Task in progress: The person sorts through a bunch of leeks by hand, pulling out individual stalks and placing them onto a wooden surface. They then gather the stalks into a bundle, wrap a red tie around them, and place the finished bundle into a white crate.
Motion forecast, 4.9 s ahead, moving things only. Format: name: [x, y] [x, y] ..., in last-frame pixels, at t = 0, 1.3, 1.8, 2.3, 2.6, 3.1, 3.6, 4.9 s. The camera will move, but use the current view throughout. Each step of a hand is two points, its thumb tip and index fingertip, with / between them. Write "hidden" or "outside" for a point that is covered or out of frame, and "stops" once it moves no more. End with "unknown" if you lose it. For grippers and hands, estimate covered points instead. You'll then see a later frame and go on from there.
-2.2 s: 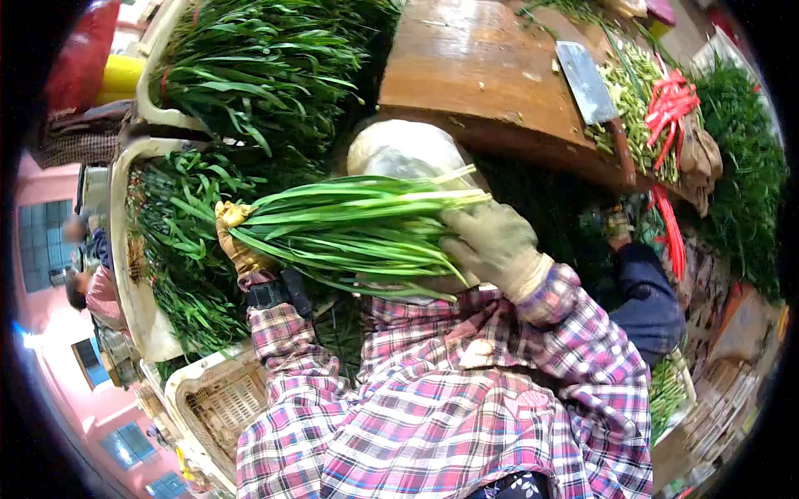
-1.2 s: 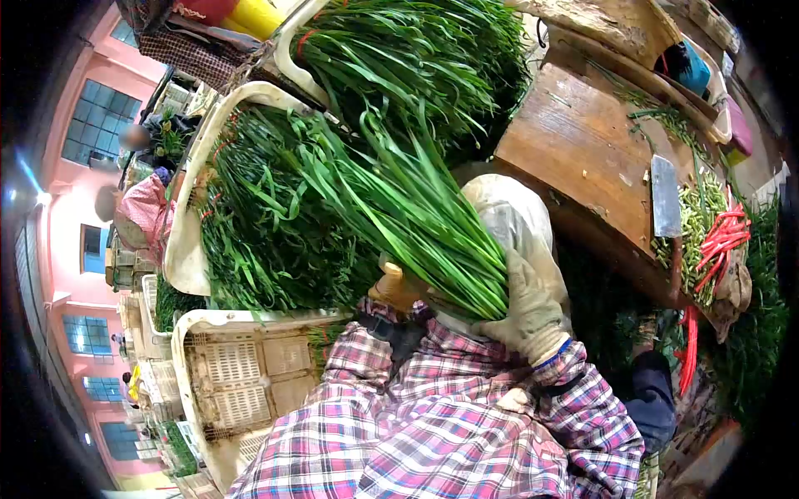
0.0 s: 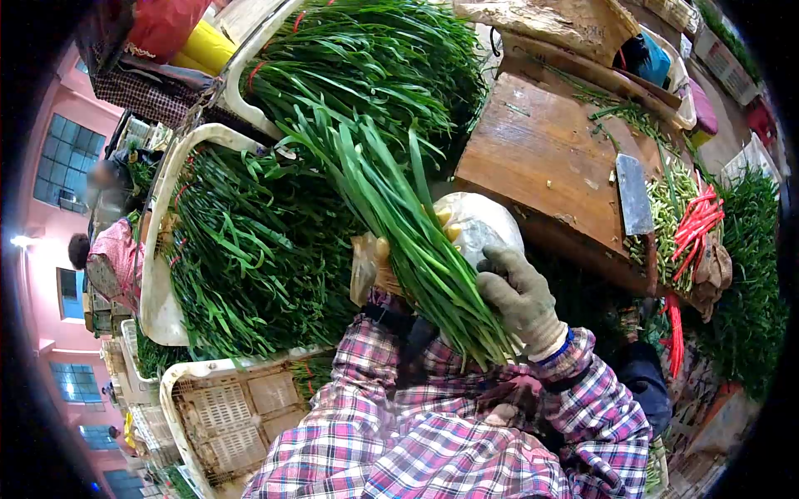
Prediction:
bunch of green leeks: [402, 235] [409, 250] [398, 244] [391, 251] [383, 242] [360, 237] [367, 239] [384, 243]
thin green stalks with buds: hidden hidden [464, 218] [608, 284] [411, 180] hidden hidden [458, 182]
left hand: [375, 233]/[434, 211] [366, 248]/[406, 200] [371, 249]/[415, 213] [355, 254]/[411, 206] [363, 241]/[413, 205] [367, 247]/[407, 212] [362, 248]/[402, 213] [352, 246]/[402, 207]
right hand: [490, 280]/[489, 259] [470, 269]/[475, 247] [469, 240]/[467, 234] [629, 237]/[622, 234] [430, 241]/[422, 223] [386, 259]/[411, 203] [397, 241]/[405, 221] [426, 224]/[424, 220]

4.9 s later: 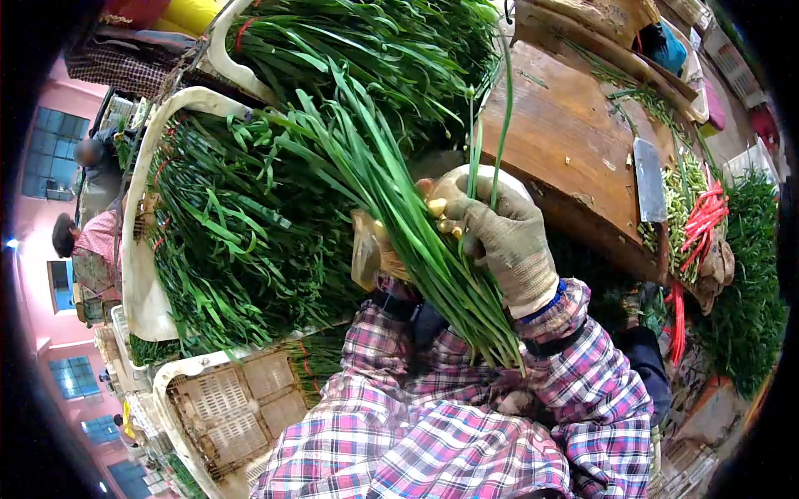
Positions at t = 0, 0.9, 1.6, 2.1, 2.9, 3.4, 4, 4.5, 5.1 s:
bunch of green leeks: [399, 222] [409, 232] [405, 224] [408, 229] [400, 234] [400, 231] [402, 214] [398, 221] [431, 235]
thin green stalks with buds: [499, 156] [406, 229] [498, 165] [469, 163] [600, 258] [618, 259] hidden hidden hidden
left hand: [362, 225]/[419, 179] [372, 218]/[425, 179] [378, 223]/[427, 184] [386, 225]/[425, 184] [399, 230]/[418, 204] [397, 228]/[420, 198] [391, 218]/[426, 189] [381, 207]/[423, 176] [402, 214]/[448, 180]
right hand: [460, 204]/[456, 199] [471, 260]/[461, 251] [470, 191]/[469, 182] [438, 202]/[444, 203] [624, 220]/[621, 222] [618, 241]/[614, 230] [530, 82]/[527, 64] [501, 320]/[516, 269] [548, 331]/[550, 315]

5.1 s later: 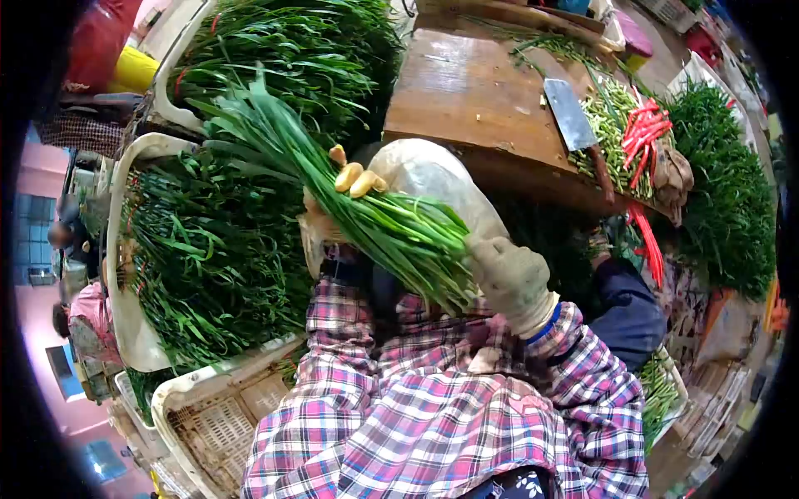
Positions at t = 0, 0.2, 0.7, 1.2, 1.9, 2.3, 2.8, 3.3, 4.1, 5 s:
bunch of green leeks: [335, 193] [344, 196] [353, 203] [349, 197] [380, 191] [420, 167] [486, 144] [492, 132] [493, 146] [500, 140]
left hand: [311, 185]/[338, 147] [316, 180]/[342, 147] [344, 177]/[357, 156] [341, 180]/[358, 155] [342, 160]/[425, 159] [383, 127]/[448, 133] [471, 90]/[481, 96] [500, 187]/[504, 193] [467, 171]/[494, 184] [475, 179]/[485, 182]
right hand: [478, 261]/[472, 243] [491, 267]/[493, 255] [525, 241]/[524, 219] [460, 216]/[465, 176] [422, 271]/[434, 223] [450, 245]/[450, 173] [511, 218]/[483, 194] [507, 196]/[491, 199] [522, 180]/[508, 179] [521, 201]/[504, 192]

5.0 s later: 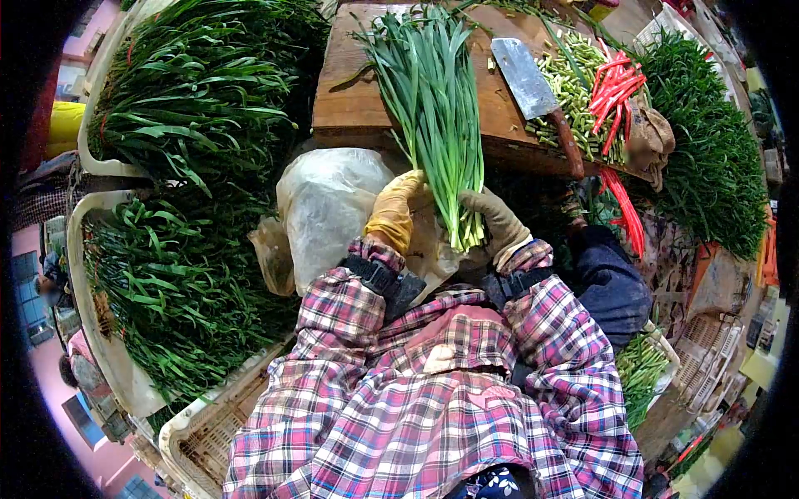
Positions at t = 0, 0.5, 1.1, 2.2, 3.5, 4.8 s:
bunch of green leeks: [437, 122] [440, 121] [446, 125] [452, 127] [450, 117] [439, 94]
left hand: [415, 169]/[427, 170] [446, 229]/[439, 222] [441, 168]/[437, 172] [419, 172]/[421, 174] [452, 152]/[462, 170] [463, 161]/[469, 156]
right hand: [466, 198]/[446, 185] [442, 197]/[443, 180] [452, 189]/[440, 192] [482, 174]/[452, 183] [473, 179]/[447, 190] [416, 107]/[431, 96]

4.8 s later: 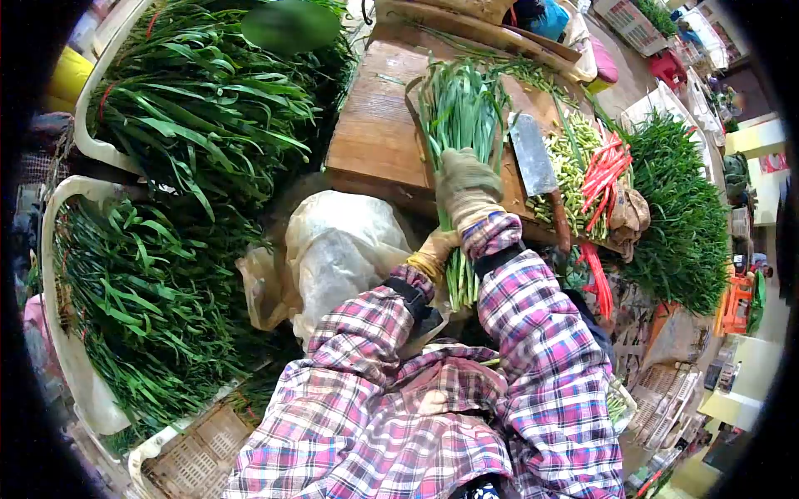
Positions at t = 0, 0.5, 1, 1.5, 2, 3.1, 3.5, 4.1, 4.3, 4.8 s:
bunch of green leeks: [459, 162] [464, 178] [470, 181] [477, 180] [468, 181] [480, 161] [487, 151] [470, 153] [467, 147] [465, 143]
left hand: [468, 229]/[472, 223] [458, 211]/[484, 223] [468, 225]/[484, 231] [477, 233]/[485, 231] [487, 250]/[494, 251] [473, 222]/[503, 226] [471, 229]/[482, 231] [472, 228]/[484, 224] [473, 229]/[484, 224] [474, 223]/[486, 218]
right hand: [439, 172]/[453, 163] [482, 169]/[481, 164] [483, 178]/[486, 173] [469, 265]/[488, 237] [470, 289]/[495, 256] [469, 257]/[480, 244] [472, 286]/[482, 280] [603, 163]/[609, 170] [591, 149]/[608, 153] [599, 167]/[612, 164]

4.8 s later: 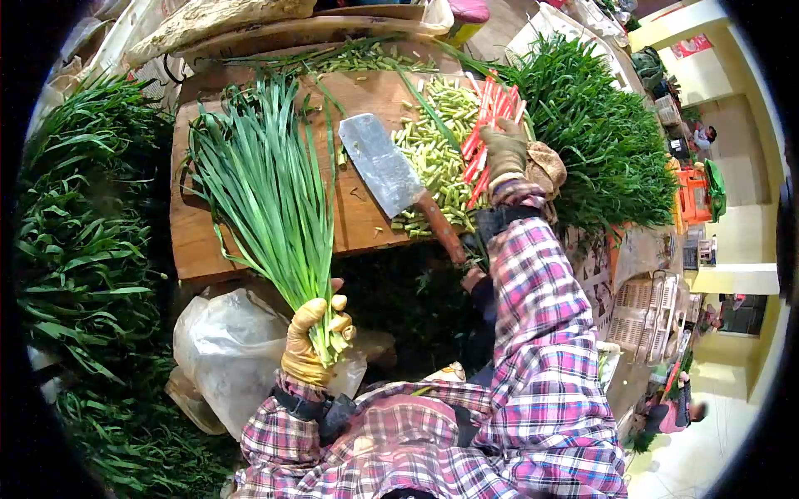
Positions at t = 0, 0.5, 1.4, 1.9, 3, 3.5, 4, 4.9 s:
bunch of green leeks: [275, 210] [274, 218] [179, 211] [95, 163] [248, 163] [251, 169] [253, 169] [258, 179]
red tie strip: hidden [524, 144] [476, 137] [386, 173] [231, 209] [232, 208] [245, 208] [245, 208]
left hand: [315, 305]/[336, 281] [309, 309]/[334, 286] [188, 310]/[228, 249] [85, 219]/[135, 158] [259, 245]/[257, 244] [267, 250]/[258, 250] [266, 244]/[262, 252] [291, 270]/[288, 251]
right hand: [481, 132]/[497, 120] [523, 180]/[528, 167] [518, 161]/[515, 163] [481, 211]/[475, 208] [308, 209]/[313, 204] [305, 197]/[308, 186] [298, 191]/[311, 179] [540, 404]/[543, 392]

